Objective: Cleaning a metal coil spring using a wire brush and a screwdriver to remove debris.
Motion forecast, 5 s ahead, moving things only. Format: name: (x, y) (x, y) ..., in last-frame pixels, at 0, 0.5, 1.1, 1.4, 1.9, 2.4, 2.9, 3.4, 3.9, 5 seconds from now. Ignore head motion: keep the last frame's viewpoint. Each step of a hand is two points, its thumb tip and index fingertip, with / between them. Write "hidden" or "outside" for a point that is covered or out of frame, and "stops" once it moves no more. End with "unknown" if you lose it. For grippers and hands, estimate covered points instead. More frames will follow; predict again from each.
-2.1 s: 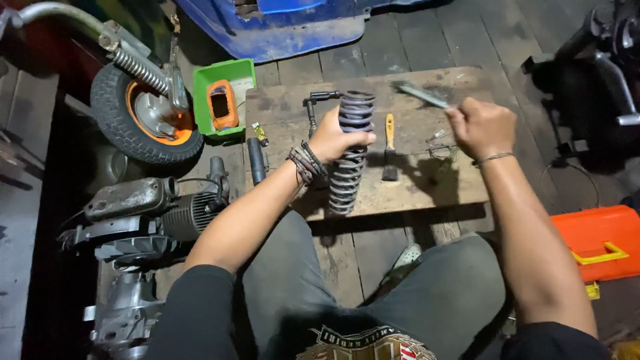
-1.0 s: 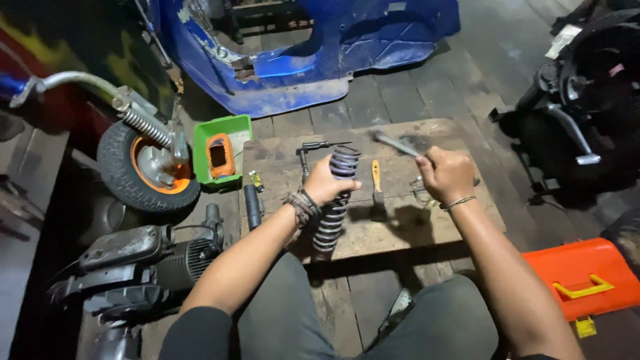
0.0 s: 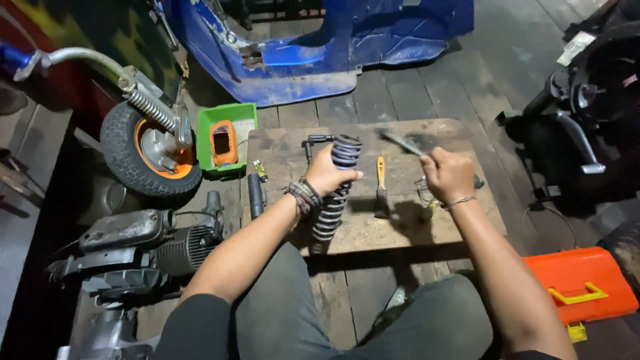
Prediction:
metal coil spring: (337, 189) (334, 188) (349, 157) (336, 170) (336, 169) (330, 160) (327, 157) (341, 136) (371, 168) (353, 130)
wire brush with red handle: (414, 150) (409, 148) (443, 134) (402, 150) (401, 146) (376, 168) (393, 148) (433, 138) (463, 133) (393, 127)
left hand: (362, 174)/(349, 154) (359, 173)/(347, 155) (368, 171)/(354, 146) (352, 182)/(360, 158) (351, 181)/(357, 152) (303, 113)/(329, 122) (286, 115)/(324, 108) (285, 111)/(311, 101) (338, 187)/(336, 173) (361, 171)/(347, 157)
right hand: (421, 160)/(435, 166) (420, 156)/(432, 163) (455, 141)/(462, 169) (413, 157)/(415, 186) (414, 151)/(419, 179) (393, 165)/(407, 191) (409, 153)/(406, 180) (401, 147)/(410, 157) (422, 146)/(440, 151) (391, 150)/(390, 156)

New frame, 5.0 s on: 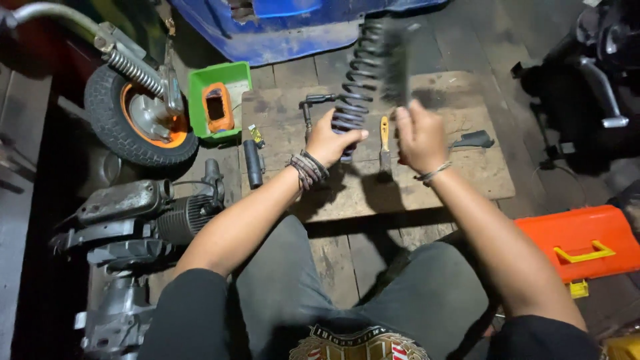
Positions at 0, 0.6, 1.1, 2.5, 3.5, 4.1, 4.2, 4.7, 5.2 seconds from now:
metal coil spring: (358, 90) (357, 80) (351, 95) (358, 100) (351, 98) (359, 104) (342, 102) (353, 108) (352, 108)
wire brush with red handle: (403, 85) (427, 84) (430, 96) (423, 87) (390, 98) (397, 111) (416, 104) (391, 110) (380, 107)
left hand: (368, 135)/(351, 121) (365, 122)/(341, 102) (361, 130)/(348, 117) (361, 139)/(349, 122) (357, 136)/(352, 112) (357, 148)/(356, 117) (343, 139)/(340, 111) (350, 143)/(354, 125) (349, 141)/(352, 122)
right hand: (400, 111)/(399, 118) (428, 102)/(422, 121) (433, 110)/(441, 123) (429, 102)/(429, 98) (398, 115)/(402, 107) (408, 121)/(412, 115) (428, 121)/(438, 119) (405, 121)/(409, 112) (391, 120)/(398, 115)

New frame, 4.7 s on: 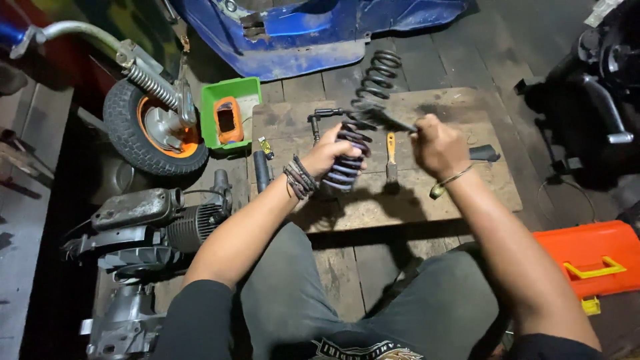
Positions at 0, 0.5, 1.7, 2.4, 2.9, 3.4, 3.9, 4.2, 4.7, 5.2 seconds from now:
metal coil spring: (362, 120) (361, 120) (355, 116) (359, 131) (361, 120) (348, 107) (336, 111) (364, 119) (355, 113) (340, 107)
wire brush with red handle: (398, 123) (387, 120) (418, 110) (377, 121) (392, 113) (416, 112) (428, 116) (386, 124) (400, 112) (429, 111)
left hand: (358, 153)/(363, 136) (357, 151)/(361, 133) (350, 146)/(360, 133) (368, 161)/(367, 150) (371, 152)/(366, 133) (364, 137)/(354, 119) (340, 144)/(333, 117) (362, 156)/(359, 125) (357, 148)/(350, 116) (344, 141)/(338, 113)
right hand: (412, 134)/(416, 124) (399, 133)/(406, 127) (428, 126)/(432, 121) (390, 135)/(401, 136) (406, 129)/(409, 123) (425, 127)/(428, 123) (442, 133)/(449, 131) (401, 133)/(405, 132) (413, 124)/(414, 122) (440, 128)/(450, 132)

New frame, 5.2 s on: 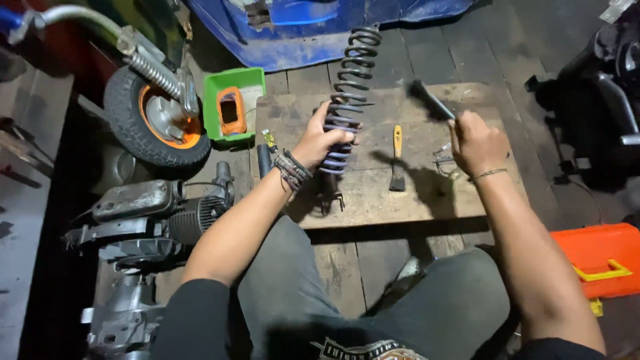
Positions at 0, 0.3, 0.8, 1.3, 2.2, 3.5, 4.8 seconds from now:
metal coil spring: (349, 100) (370, 110) (367, 111) (355, 106) (365, 111) (350, 116) (351, 106)
wire brush with red handle: (440, 106) (394, 116) (396, 109) (444, 101) (390, 118) (404, 122) (429, 121)
left hand: (352, 136)/(347, 106) (370, 149)/(365, 113) (366, 146)/(364, 112) (356, 146)/(347, 102) (360, 145)/(354, 110) (356, 149)/(337, 111) (358, 138)/(340, 103)
right hand: (451, 124)/(461, 129) (412, 124)/(412, 121) (414, 124)/(417, 123) (450, 119)/(463, 129) (411, 134)/(412, 127) (423, 134)/(428, 133) (445, 134)/(450, 136)

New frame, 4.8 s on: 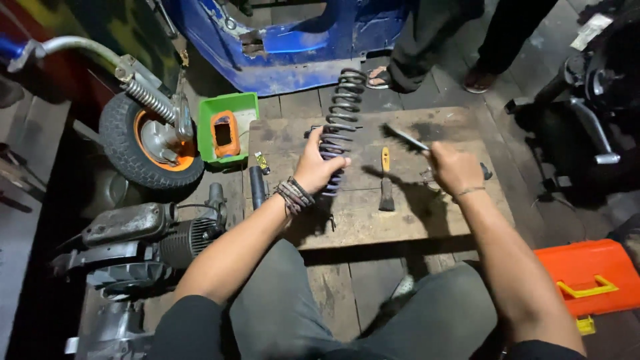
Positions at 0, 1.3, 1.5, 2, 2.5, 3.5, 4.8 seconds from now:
metal coil spring: (340, 130) (340, 123) (359, 135) (338, 123) (334, 125) (352, 133) (354, 135)
wire brush with red handle: (415, 143) (429, 131) (388, 132) (413, 124) (420, 133) (392, 136) (401, 138)
left hand: (347, 160)/(330, 128) (347, 158)/(331, 123) (363, 170)/(350, 134) (349, 153)/(330, 123) (345, 160)/(321, 120) (356, 168)/(349, 136) (342, 160)/(358, 142)
right hand: (431, 156)/(435, 157) (437, 145)/(450, 152) (401, 146)/(405, 148) (421, 138)/(431, 149) (431, 149)/(443, 151) (404, 146)/(411, 145) (413, 149)/(415, 143)

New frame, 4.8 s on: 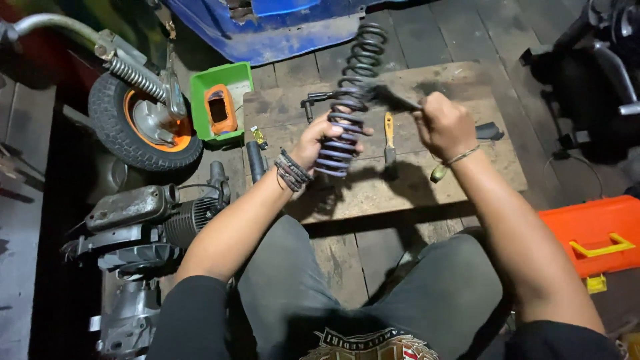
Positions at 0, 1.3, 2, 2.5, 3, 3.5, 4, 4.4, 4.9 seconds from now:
metal coil spring: (352, 102) (346, 102) (354, 106) (338, 104) (335, 105) (344, 112) (363, 113) (346, 111) (334, 101)
wire brush with red handle: (405, 102) (408, 102) (434, 82) (437, 90) (428, 95) (397, 106) (384, 110) (429, 92) (436, 93)
left hand: (341, 130)/(357, 110) (331, 133)/(351, 111) (356, 144)/(362, 120) (334, 135)/(353, 118) (338, 141)/(341, 119) (352, 144)/(341, 119) (363, 137)/(355, 110) (351, 135)/(344, 106) (335, 133)/(327, 91)
right hand: (418, 113)/(420, 107) (418, 112)/(427, 114) (442, 96)/(452, 109) (448, 105)/(460, 112) (440, 109)/(456, 119) (415, 120)/(420, 118) (407, 117)/(411, 118) (443, 106)/(453, 113) (448, 106)/(464, 117)

